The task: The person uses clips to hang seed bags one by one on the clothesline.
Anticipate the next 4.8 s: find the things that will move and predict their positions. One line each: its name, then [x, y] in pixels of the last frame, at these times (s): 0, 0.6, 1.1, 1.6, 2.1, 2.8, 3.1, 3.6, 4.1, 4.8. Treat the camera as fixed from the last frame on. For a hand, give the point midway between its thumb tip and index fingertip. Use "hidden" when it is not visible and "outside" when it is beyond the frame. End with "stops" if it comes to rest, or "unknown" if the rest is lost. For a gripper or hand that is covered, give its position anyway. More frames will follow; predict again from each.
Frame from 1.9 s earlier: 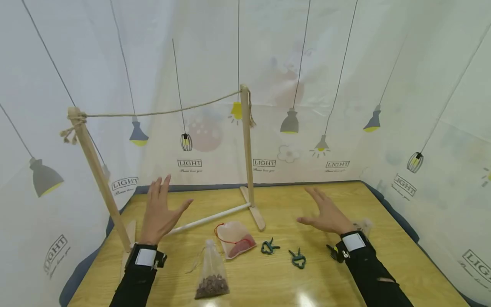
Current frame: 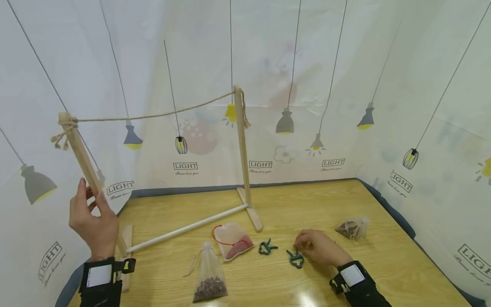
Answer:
green plastic clip: [295, 258] [294, 261] [290, 260] [288, 240] [285, 216] [274, 202] [268, 200] [257, 200] [248, 204] [245, 209]
left hand: [100, 183] [104, 183] [104, 183] [104, 183] [103, 182] [116, 179] [139, 181] [194, 191] [237, 204] [244, 208]
right hand: [294, 245] [296, 248] [295, 248] [295, 232] [293, 211] [285, 200] [280, 198] [269, 198] [261, 202] [258, 206]

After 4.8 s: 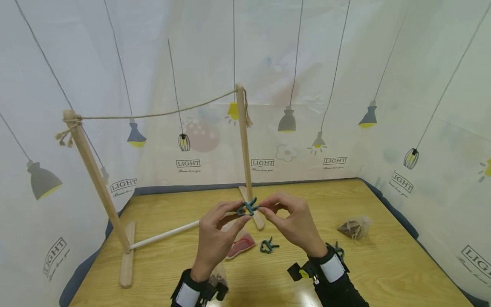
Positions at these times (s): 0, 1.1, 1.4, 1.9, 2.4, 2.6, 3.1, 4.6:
green plastic clip: [248, 208] [254, 209] [254, 208] [265, 200] [276, 194] [280, 193] [284, 193] [255, 172]
mesh bag of dark round seeds: [219, 275] [219, 275] [219, 275] [219, 275] [219, 275] [219, 275] [210, 274] [199, 241]
left hand: [247, 207] [250, 208] [247, 207] [232, 202] [213, 207] [209, 214] [211, 240] [200, 221]
right hand: [260, 205] [261, 201] [262, 201] [274, 195] [286, 190] [290, 189] [294, 189] [266, 168]

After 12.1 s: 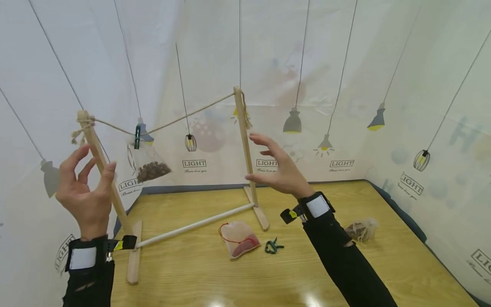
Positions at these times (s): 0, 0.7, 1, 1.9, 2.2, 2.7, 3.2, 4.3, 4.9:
green plastic clip: hidden hidden hidden [341, 254] [341, 254] [341, 253] [341, 253] [328, 234] [319, 216]
right hand: [250, 157] [295, 180] [308, 187] [332, 220] [334, 234] [336, 249] [337, 251] [326, 234] [319, 217]

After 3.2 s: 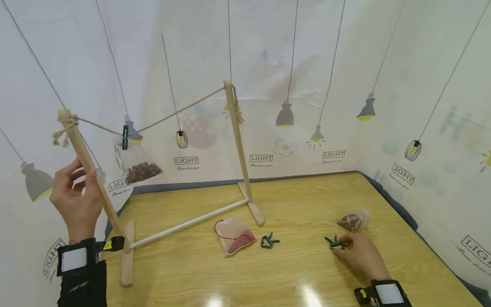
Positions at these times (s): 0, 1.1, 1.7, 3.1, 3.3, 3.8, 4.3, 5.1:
green plastic clip: [335, 243] [323, 226] [314, 209] [275, 185] [268, 184] [253, 186] [245, 192] [244, 196]
left hand: [98, 164] [97, 162] [94, 161] [167, 174] [182, 177] [217, 179] [240, 186] [238, 190]
right hand: [331, 241] [321, 226] [314, 210] [276, 188] [269, 187] [255, 190] [249, 194] [247, 196]

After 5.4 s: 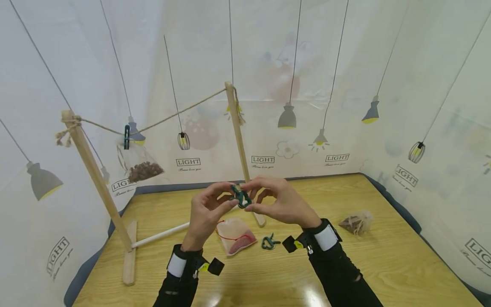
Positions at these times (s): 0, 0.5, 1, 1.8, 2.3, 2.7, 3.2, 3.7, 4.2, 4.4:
green plastic clip: [242, 197] [228, 195] [213, 192] [202, 190] stops
small mesh bag of brown seeds: [356, 223] [356, 223] [356, 223] [356, 223] [356, 223] [349, 225] [350, 224] [351, 222] [343, 220] [337, 216]
left hand: [236, 192] [224, 192] [210, 190] [200, 188] stops
right hand: [246, 197] [257, 188] [292, 176] [343, 187] [352, 201] [352, 211] [354, 218] [353, 216] [345, 213] [340, 208]

